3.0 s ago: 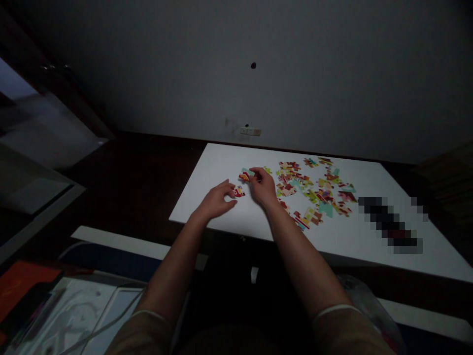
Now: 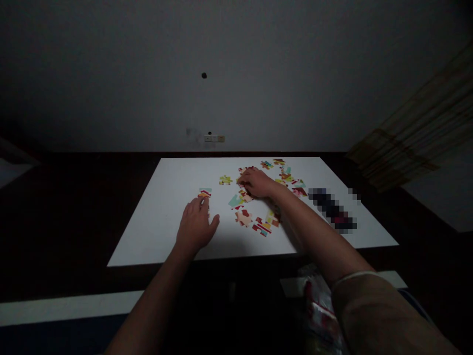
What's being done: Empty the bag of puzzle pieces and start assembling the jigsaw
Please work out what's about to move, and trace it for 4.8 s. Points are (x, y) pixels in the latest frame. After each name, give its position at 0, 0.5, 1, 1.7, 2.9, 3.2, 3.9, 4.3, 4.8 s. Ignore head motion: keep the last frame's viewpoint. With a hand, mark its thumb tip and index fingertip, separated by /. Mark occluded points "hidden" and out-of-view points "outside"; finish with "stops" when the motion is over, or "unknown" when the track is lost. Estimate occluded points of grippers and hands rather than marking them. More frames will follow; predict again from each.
red and lime puzzle piece with white lettering: hidden hidden (253, 182) (248, 173) (165, 209) (168, 211) (201, 207) (217, 195) (214, 193)
left hand: (217, 216)/(213, 199) (213, 218)/(210, 203) (211, 218)/(210, 205) (209, 215)/(207, 204) (170, 214)/(161, 203) (173, 216)/(163, 205) (181, 222)/(182, 206) (202, 216)/(204, 201) (201, 215)/(204, 199)
right hand: (245, 186)/(243, 185) (248, 191)/(247, 190) (252, 183)/(254, 180) (247, 176)/(246, 171) (213, 200)/(219, 199) (201, 209)/(222, 214) (211, 205)/(209, 198) (224, 192)/(220, 190) (218, 193)/(217, 190)

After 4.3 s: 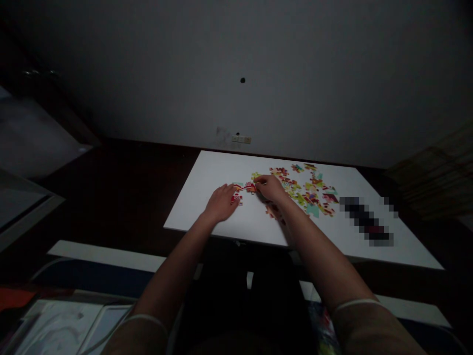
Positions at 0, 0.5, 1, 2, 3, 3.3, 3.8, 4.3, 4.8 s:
red and lime puzzle piece with white lettering: (251, 186) (248, 184) (248, 186) (246, 197) (246, 200) (247, 200) (248, 199) (247, 194) (250, 193)
right hand: (257, 184)/(254, 182) (251, 185)/(250, 182) (251, 187)/(252, 182) (250, 198)/(248, 195) (253, 204)/(249, 197) (251, 205)/(247, 196) (249, 209)/(244, 194) (248, 200)/(245, 186) (257, 194)/(250, 188)

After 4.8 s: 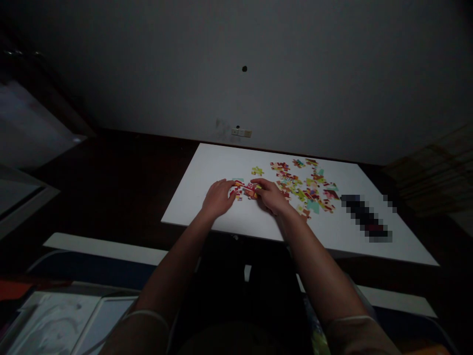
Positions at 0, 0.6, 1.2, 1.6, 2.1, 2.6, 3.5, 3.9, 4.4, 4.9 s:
red puzzle piece with white markings: (239, 194) (237, 196) (239, 200) (261, 203) (266, 197) (267, 199) (262, 203) stops
red and lime puzzle piece with white lettering: (251, 188) (248, 195) (272, 211) (303, 206) stops
purple and yellow puzzle piece: hidden hidden hidden hidden hidden (323, 189) (323, 189) (317, 191) (319, 198) hidden
left hand: (235, 192)/(238, 183) (236, 195)/(240, 186) (241, 201)/(242, 196) (271, 220)/(266, 202) (277, 216)/(276, 198) (276, 216)/(275, 200) (241, 194)/(238, 181) stops
right hand: (258, 190)/(251, 183) (255, 195)/(249, 189) (285, 214)/(278, 208) (315, 204)/(310, 200) (337, 212)/(325, 201) (344, 202)/(355, 221) (351, 208)/(349, 207) (315, 196)/(321, 188) (325, 199)/(324, 196) (297, 225)/(297, 212)

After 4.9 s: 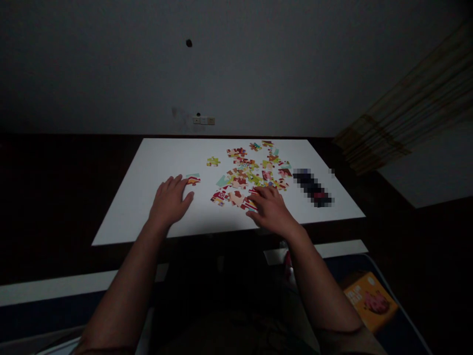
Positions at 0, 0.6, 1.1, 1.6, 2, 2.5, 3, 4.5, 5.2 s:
red, blue and yellow striped puzzle piece: (250, 204) (250, 206) (243, 222) (195, 186) (195, 189) (198, 190) (204, 182) (201, 182) (200, 182)
left hand: (192, 193)/(189, 180) (189, 195)/(187, 183) (189, 196)/(185, 184) (185, 198)/(190, 186) (181, 197)/(187, 185) stops
right hand: (250, 214)/(249, 200) (253, 225)/(251, 206) (254, 232)/(247, 228) (202, 191)/(196, 189) (198, 196)/(191, 195) (192, 197)/(195, 190) (203, 188)/(202, 178) (198, 178)/(199, 178) (197, 179)/(199, 178)

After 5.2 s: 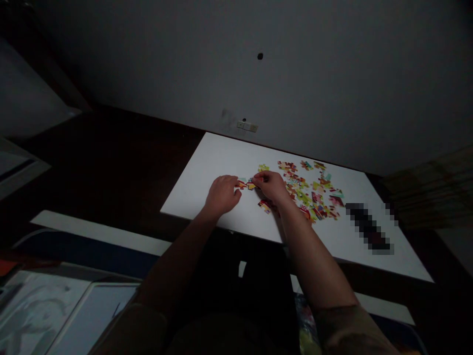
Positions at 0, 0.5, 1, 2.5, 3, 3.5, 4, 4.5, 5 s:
teal and orange puzzle piece: (242, 182) (242, 182) (232, 183) (232, 182) (232, 179) (240, 180) stops
red, blue and yellow striped puzzle piece: (251, 183) (254, 190) (240, 185) (239, 183) (242, 185) (323, 230) (330, 232) (337, 233) (337, 233)
left hand: (238, 191)/(242, 181) (234, 190)/(237, 170) (235, 186)/(236, 180) (235, 179)/(238, 180) (245, 179)/(240, 171) (254, 199)/(254, 186) stops
right hand: (253, 180)/(254, 179) (258, 187)/(258, 185) (246, 181)/(244, 180) (246, 188)/(242, 181) (253, 182)/(251, 172) (344, 232)/(335, 222) (320, 216)/(320, 206) (318, 218)/(314, 209) (332, 217)/(326, 211)

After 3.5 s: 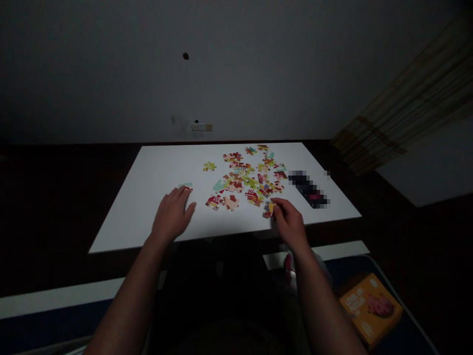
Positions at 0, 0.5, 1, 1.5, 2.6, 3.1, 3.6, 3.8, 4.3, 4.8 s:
red, blue and yellow striped puzzle piece: (270, 209) (277, 208) (283, 207) (283, 207) (283, 207) (283, 207) (283, 207) (283, 207) (283, 207) hidden
right hand: (277, 206)/(271, 199) (257, 199)/(256, 189) (256, 201)/(252, 193) (265, 196)/(261, 193) (261, 201)/(255, 200) (258, 203)/(253, 203) (252, 199)/(247, 198) (250, 192)/(244, 193) (232, 189)/(224, 178) (253, 193)/(245, 181)

